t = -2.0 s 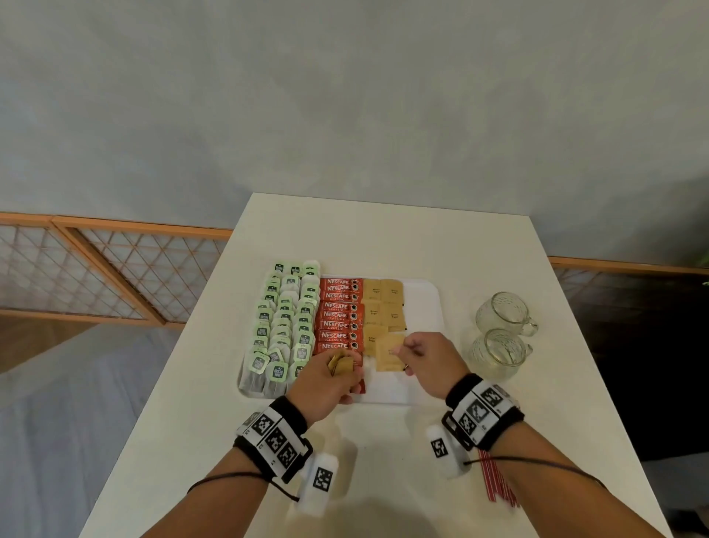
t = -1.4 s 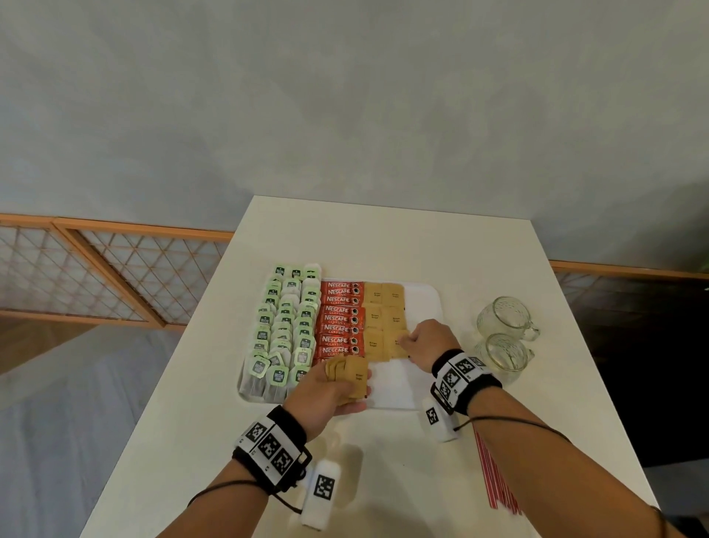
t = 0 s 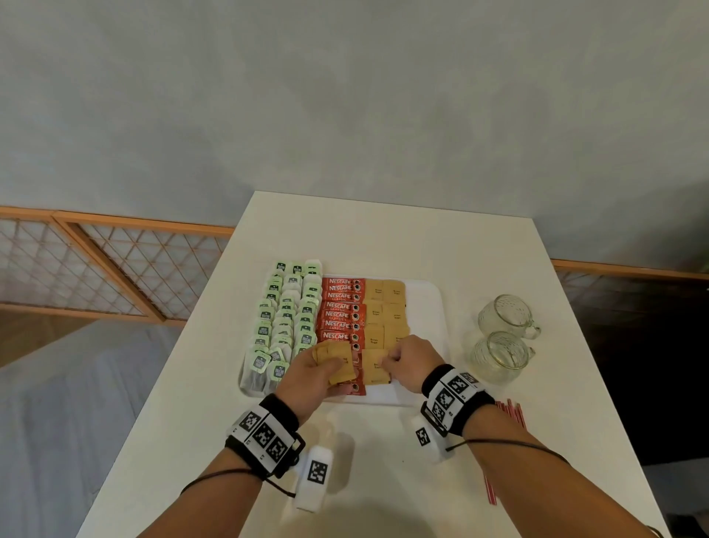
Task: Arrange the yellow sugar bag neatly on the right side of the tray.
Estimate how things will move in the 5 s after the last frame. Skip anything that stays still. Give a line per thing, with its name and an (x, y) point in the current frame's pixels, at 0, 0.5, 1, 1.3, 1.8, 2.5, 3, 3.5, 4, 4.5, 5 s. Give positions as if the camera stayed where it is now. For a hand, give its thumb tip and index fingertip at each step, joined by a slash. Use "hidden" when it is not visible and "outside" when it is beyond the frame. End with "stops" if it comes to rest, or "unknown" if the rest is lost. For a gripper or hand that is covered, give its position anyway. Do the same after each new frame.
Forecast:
yellow sugar packet: hidden (355, 359) (390, 351) (405, 361) (401, 364) (399, 361) stops
yellow sugar packet: hidden hidden hidden hidden (357, 363) (368, 376) (365, 390) stops
yellow sugar packet: (335, 359) (330, 352) (339, 358) (345, 360) (337, 352) (343, 360) (335, 375) (352, 376) (389, 367) (403, 387) (403, 387)
left hand: (341, 363)/(350, 350) (351, 357)/(355, 351) (350, 357)/(354, 343) (345, 359)/(354, 341) (350, 359)/(358, 353) (361, 368)/(364, 361) (340, 361)/(344, 360) (356, 363)/(360, 367) (379, 359)/(377, 360) (375, 382)/(381, 364) (376, 382)/(377, 365)
right hand: (383, 360)/(399, 373) (370, 346)/(376, 365) (402, 346)/(402, 357) (417, 354)/(421, 369) (409, 358)/(414, 359) (376, 364)/(376, 372) (380, 377)/(391, 391) (384, 369)/(391, 370) (403, 362)/(401, 371) (414, 385)/(423, 400) (410, 370)/(412, 370)

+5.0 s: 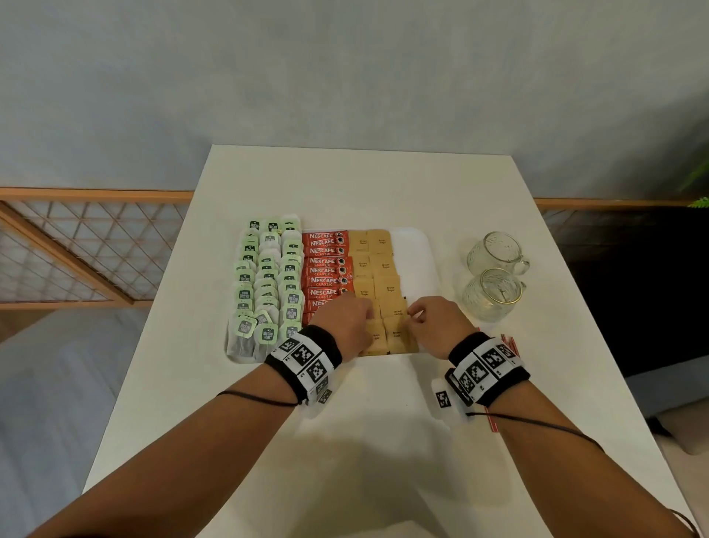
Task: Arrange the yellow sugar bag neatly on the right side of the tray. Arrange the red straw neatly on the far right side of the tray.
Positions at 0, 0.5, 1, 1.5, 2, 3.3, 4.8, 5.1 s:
bunch of red straws: (506, 346) (506, 346) (486, 371) (434, 412) (425, 396) (362, 394) (366, 400) (366, 400)
left hand: (371, 333)/(370, 316) (377, 329)/(373, 315) (399, 363)/(391, 353) (404, 396)/(394, 371) (418, 425)/(389, 383) (351, 390)/(348, 388) (363, 379)/(362, 367) (357, 383)/(356, 377)
right hand: (405, 317)/(406, 317) (413, 324)/(422, 315) (463, 364)/(508, 346) (437, 368)/(454, 358) (468, 368)/(474, 381) (357, 393)/(360, 390) (357, 389)/(347, 370) (365, 384)/(381, 378)

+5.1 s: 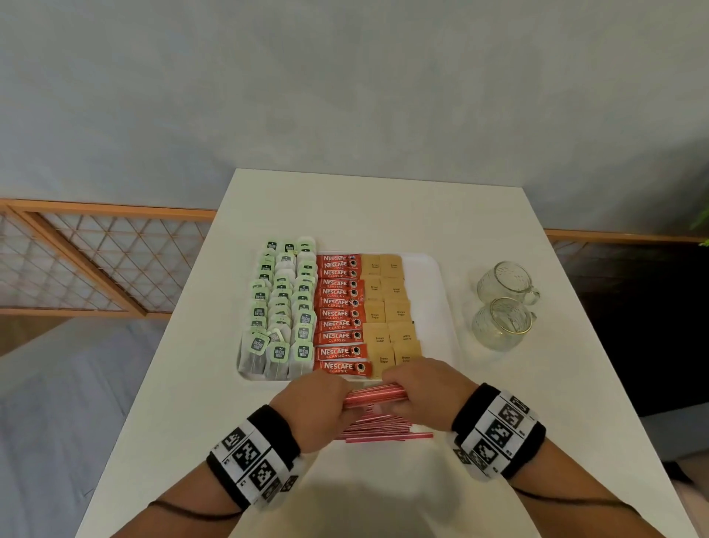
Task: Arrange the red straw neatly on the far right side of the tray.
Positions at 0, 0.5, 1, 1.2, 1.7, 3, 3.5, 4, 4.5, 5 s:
bunch of red straws: (374, 396) (367, 402) (368, 384) (372, 380) (369, 361) (422, 269) (418, 281) (420, 279) (424, 280) (423, 287)
bunch of red straws: (380, 428) (380, 428) (380, 428) (380, 428) (380, 428) (380, 428) (380, 428) (380, 428) (380, 428) (363, 421)
left hand: (365, 406)/(364, 400) (362, 408)/(356, 405) (374, 349)/(355, 378) (371, 350)/(346, 385) (365, 332)/(339, 367) (397, 269)/(390, 262) (397, 279)/(396, 277) (411, 295)/(401, 286) (408, 300)/(402, 290) (362, 395)/(356, 390)
right hand: (372, 407)/(389, 402) (358, 411)/(358, 410) (351, 389)/(342, 375) (351, 391)/(348, 376) (373, 325)/(379, 363) (427, 290)/(429, 295) (432, 287)/(431, 294) (424, 305)/(420, 300) (414, 314)/(413, 314) (371, 430)/(362, 391)

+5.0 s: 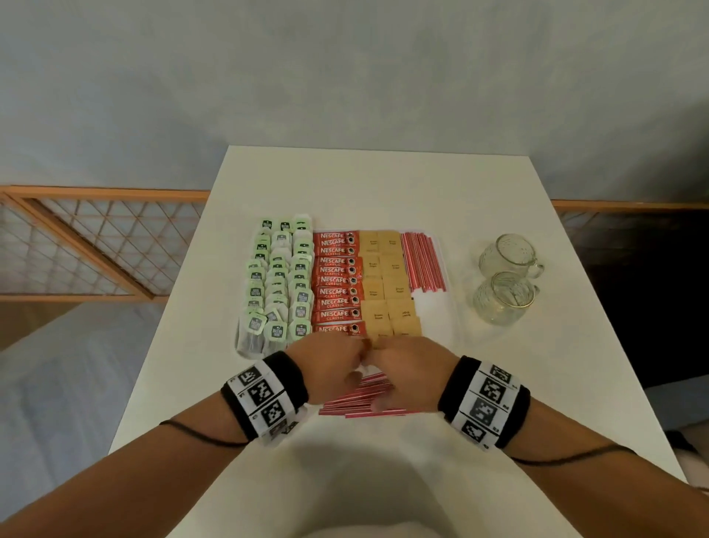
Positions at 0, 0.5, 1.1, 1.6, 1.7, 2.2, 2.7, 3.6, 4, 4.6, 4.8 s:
bunch of red straws: (361, 397) (367, 395) (366, 394) (360, 392) (363, 392) (361, 390) (355, 373) (350, 352) (368, 388) (425, 319) (433, 321)
left hand: (360, 372)/(354, 367) (360, 402)/(356, 384) (351, 388)/(344, 390) (345, 389)/(342, 390) (342, 392)/(343, 389) (352, 396)/(341, 397) (359, 378)/(361, 378) (336, 313)/(337, 304) (359, 323)/(369, 298) (405, 268)/(402, 259) (409, 295)/(407, 290)
right hand: (369, 405)/(360, 368) (383, 391)/(382, 390) (375, 389)/(383, 390) (365, 386)/(368, 385) (360, 391)/(367, 390) (349, 408)/(366, 400) (348, 350)/(373, 379) (352, 341)/(352, 358) (344, 374)/(385, 379) (412, 305)/(444, 324) (422, 299)/(449, 313)

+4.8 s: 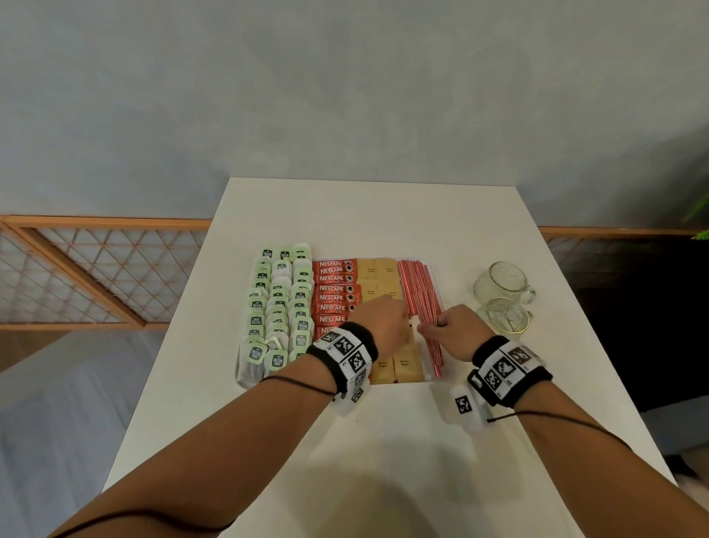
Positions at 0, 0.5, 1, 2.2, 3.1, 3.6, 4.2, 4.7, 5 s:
bunch of red straws: (432, 347) (432, 349) (436, 348) (431, 349) (406, 253) stops
white tray of tea bags and sachets: (345, 319) (345, 319) (345, 319) (345, 319) (345, 319) (345, 319) (345, 319) (345, 314) (338, 294)
left hand: (407, 323)/(406, 317) (414, 333)/(413, 324) (427, 343)/(418, 330) (402, 331)/(408, 321) (335, 366)/(333, 365) (330, 364)/(331, 364) (286, 343)/(241, 318) (296, 335)/(252, 319) (293, 307)/(239, 292)
right hand: (420, 326)/(447, 340) (426, 332)/(444, 346) (441, 332)/(457, 347) (430, 359)/(431, 338) (359, 372)/(357, 369) (350, 362)/(346, 354) (418, 345)/(439, 325) (401, 349)/(427, 325) (394, 334)/(420, 302)

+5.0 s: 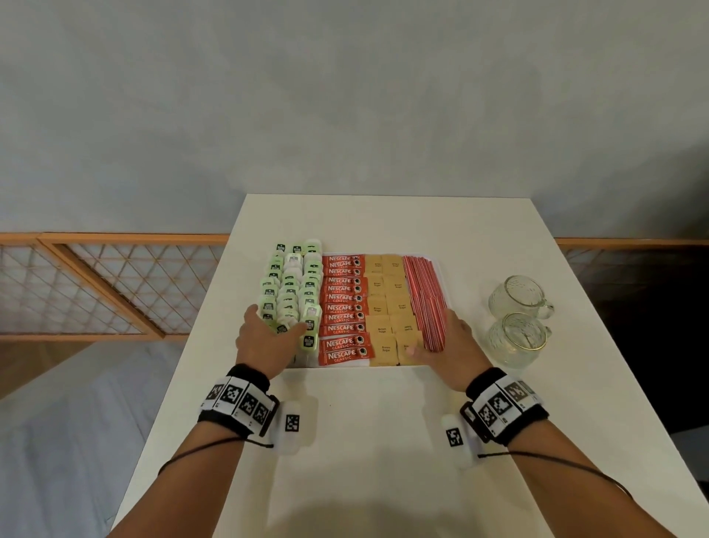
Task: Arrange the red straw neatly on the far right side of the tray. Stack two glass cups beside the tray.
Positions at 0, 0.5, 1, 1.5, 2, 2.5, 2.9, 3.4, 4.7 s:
white tray of tea bags and sachets: (351, 308) (348, 263) (349, 253) (349, 252) (349, 246) stops
clear glass mug: (516, 339) (516, 339) (516, 339) (516, 339) (516, 339) (516, 339) (511, 340) (474, 334) (443, 300)
clear glass mug: (518, 298) (518, 298) (518, 298) (518, 298) (518, 298) (518, 298) (518, 298) (518, 298) (457, 239)
left hand: (307, 321)/(255, 307) (304, 273)/(263, 261) (297, 273)/(265, 257) (302, 303)/(279, 288) (303, 298)/(281, 287) (310, 296)/(283, 276) (389, 305)/(380, 284) (477, 357)/(467, 314) (457, 316)/(445, 280)
right hand: (407, 349)/(433, 316) (392, 289)/(421, 271) (402, 290)/(418, 278) (406, 310)/(424, 299) (404, 297)/(422, 289) (414, 295)/(430, 279) (491, 306)/(512, 319) (473, 311)/(477, 311) (451, 249)/(467, 226)

